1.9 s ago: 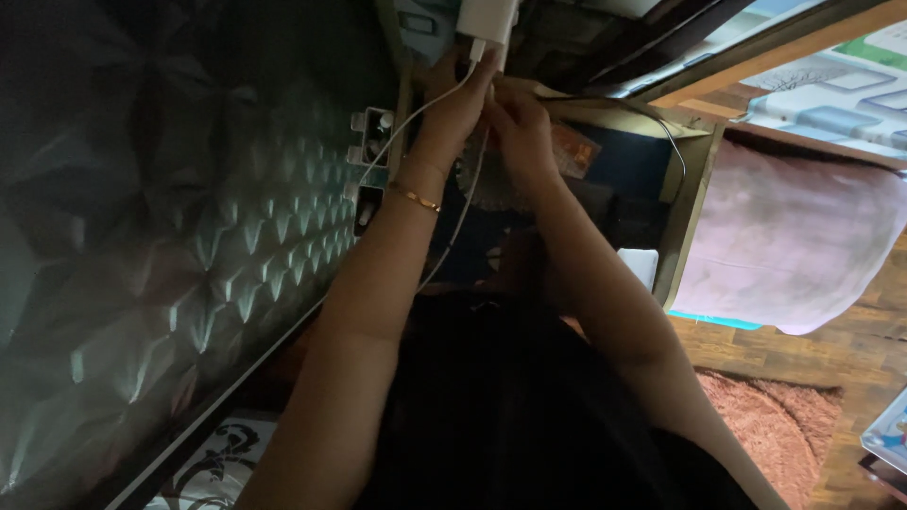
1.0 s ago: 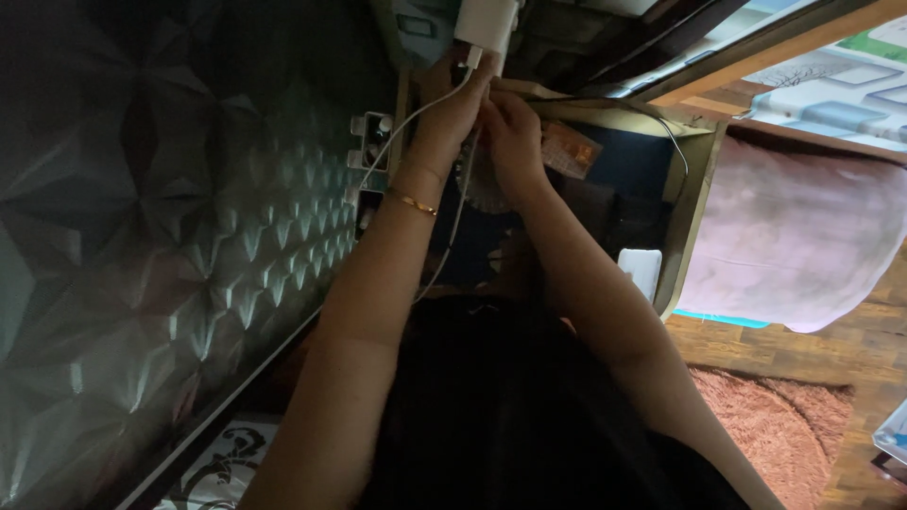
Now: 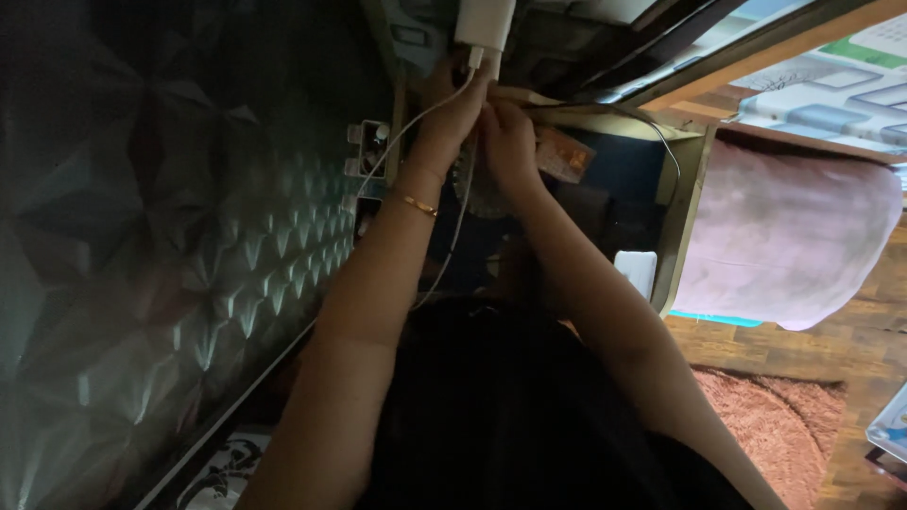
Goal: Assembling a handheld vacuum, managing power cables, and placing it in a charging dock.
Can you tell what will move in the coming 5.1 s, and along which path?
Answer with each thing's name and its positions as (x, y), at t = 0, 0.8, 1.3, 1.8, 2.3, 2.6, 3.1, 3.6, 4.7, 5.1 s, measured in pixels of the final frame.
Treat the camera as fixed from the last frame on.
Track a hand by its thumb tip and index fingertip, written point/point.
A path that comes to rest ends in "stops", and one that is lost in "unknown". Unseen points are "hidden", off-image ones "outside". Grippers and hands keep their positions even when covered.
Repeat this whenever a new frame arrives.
black cable: (618, 109) (623, 105) (622, 108) (625, 119) (627, 138) (640, 157) (617, 230) (606, 229) (639, 201) (635, 198)
small white rectangular tray: (636, 271) (636, 271) (636, 271) (636, 271) (636, 271) (636, 271) (636, 271) (632, 265) (647, 209) (649, 211)
long black case: (582, 213) (582, 213) (582, 213) (582, 213) (582, 213) (582, 213) (582, 213) (582, 213) (573, 247) (579, 245)
left hand: (493, 55)/(475, 84) (498, 75)/(470, 59) (451, 165)/(443, 124) (478, 240)/(464, 213) (509, 263)/(505, 233) (565, 260)/(557, 246) (579, 250)/(567, 246) (573, 236)/(559, 239) (562, 249)/(524, 207) (565, 246)/(535, 205)
right hand: (486, 108)/(482, 112) (491, 108)/(486, 107) (537, 178)/(538, 169) (533, 272)/(524, 265) (571, 246)/(563, 237) (602, 231)/(605, 226) (630, 248)/(640, 225) (589, 308)/(612, 263) (627, 233)/(627, 207) (633, 238)/(633, 211)

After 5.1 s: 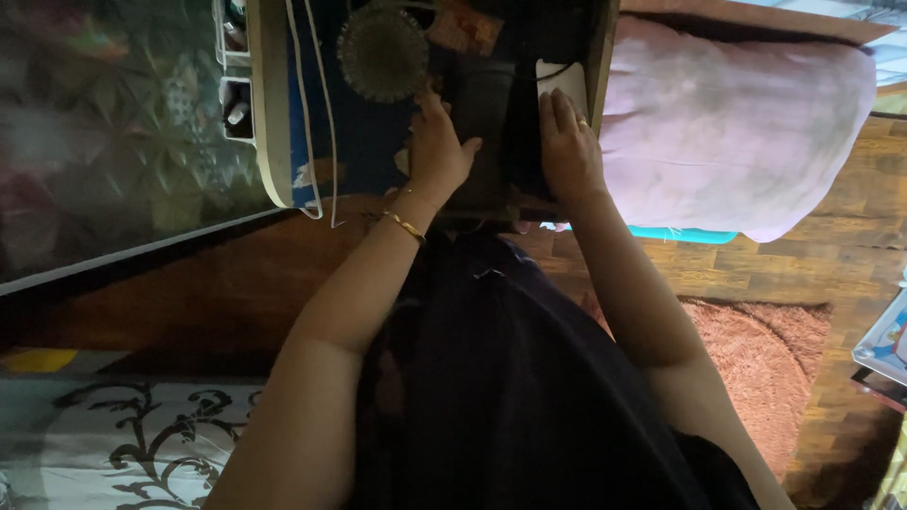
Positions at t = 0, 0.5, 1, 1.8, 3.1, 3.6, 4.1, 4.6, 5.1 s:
black cable: (546, 76) (546, 49) (558, 34) (565, 35) (470, 36) (370, 12) outside outside outside
small white rectangular tray: (561, 89) (572, 76) (581, 65) (566, 68) (544, 91) stops
long black case: (480, 127) (493, 107) (540, 83) (547, 46) stops
left hand: (479, 140)/(441, 95) (489, 111)/(433, 63) (539, 76)/(481, 43) (495, 66)/(477, 54) (426, 78)/(438, 74) (355, 65)/(341, 34) outside outside outside
right hand: (549, 124)/(545, 91) (563, 111)/(558, 77) (565, 106)/(564, 78) (527, 158)/(550, 68) (538, 19)/outside outside outside outside outside

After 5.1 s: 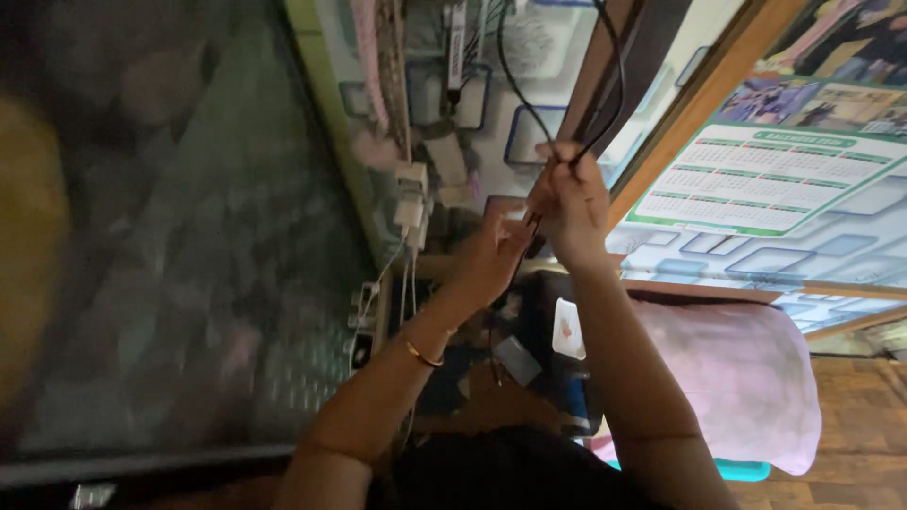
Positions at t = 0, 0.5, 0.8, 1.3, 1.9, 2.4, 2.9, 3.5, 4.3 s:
black cable: (560, 149) (626, 64) outside outside outside outside outside (554, 61) hidden
left hand: (524, 230)/(524, 210) (555, 173)/(562, 162) (568, 128)/(571, 106) (553, 62)/(565, 41) (548, 24)/(561, 5) (552, 9)/outside (551, 44)/(565, 47) (516, 159)/(507, 129) (406, 492)/(391, 476)
right hand: (561, 167)/(545, 155) (624, 73)/(614, 57) (654, 9)/outside outside outside outside outside (556, 126)/(574, 75) (427, 469)/(415, 471)

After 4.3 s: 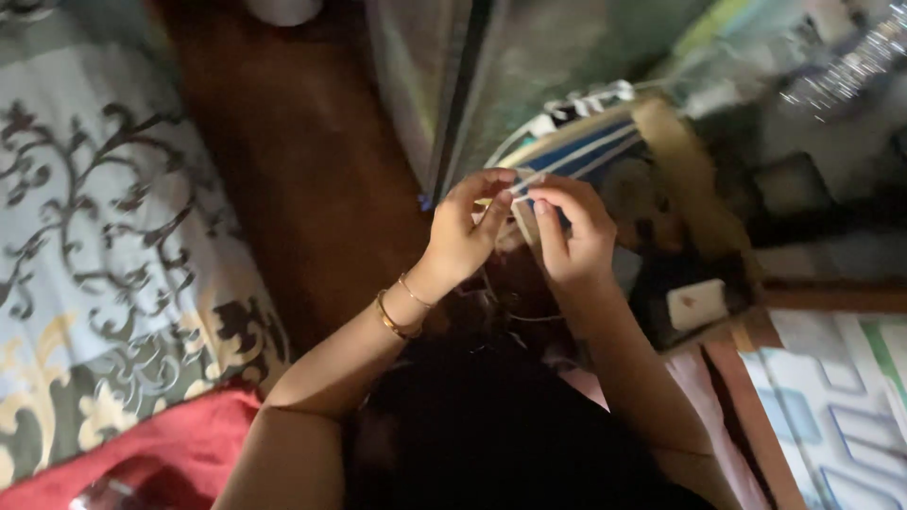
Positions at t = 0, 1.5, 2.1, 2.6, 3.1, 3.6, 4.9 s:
left hand: (509, 196)/(512, 178) outside outside outside outside outside outside
right hand: (544, 200)/(538, 189) outside outside outside outside outside outside

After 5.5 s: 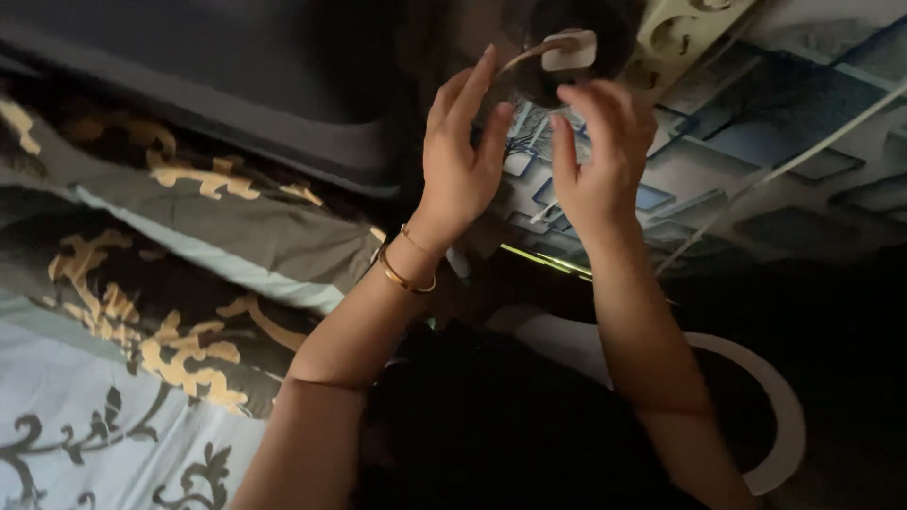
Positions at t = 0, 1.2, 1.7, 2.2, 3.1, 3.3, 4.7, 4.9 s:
left hand: (503, 108)/(491, 54) outside outside outside outside outside outside outside
right hand: (553, 115)/(567, 91) outside outside outside outside outside outside outside

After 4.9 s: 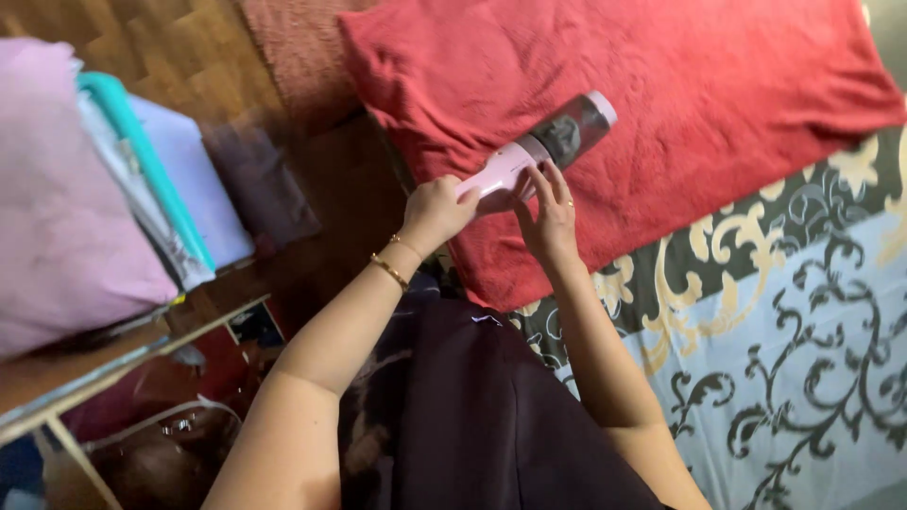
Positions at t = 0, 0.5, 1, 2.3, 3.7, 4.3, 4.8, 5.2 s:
pink handheld vacuum: (522, 159) (292, 189) (58, 329) (104, 502) outside outside outside outside
left hand: (479, 191)/(460, 195) (293, 274)/(288, 279) (99, 411)/(138, 401) (181, 494)/(204, 482) outside outside outside outside
right hand: (515, 202)/(531, 167) (326, 222)/(306, 181) (112, 319)/(79, 267) (131, 460)/(65, 479) outside/(17, 507) outside/(15, 504) outside outside/(2, 507)

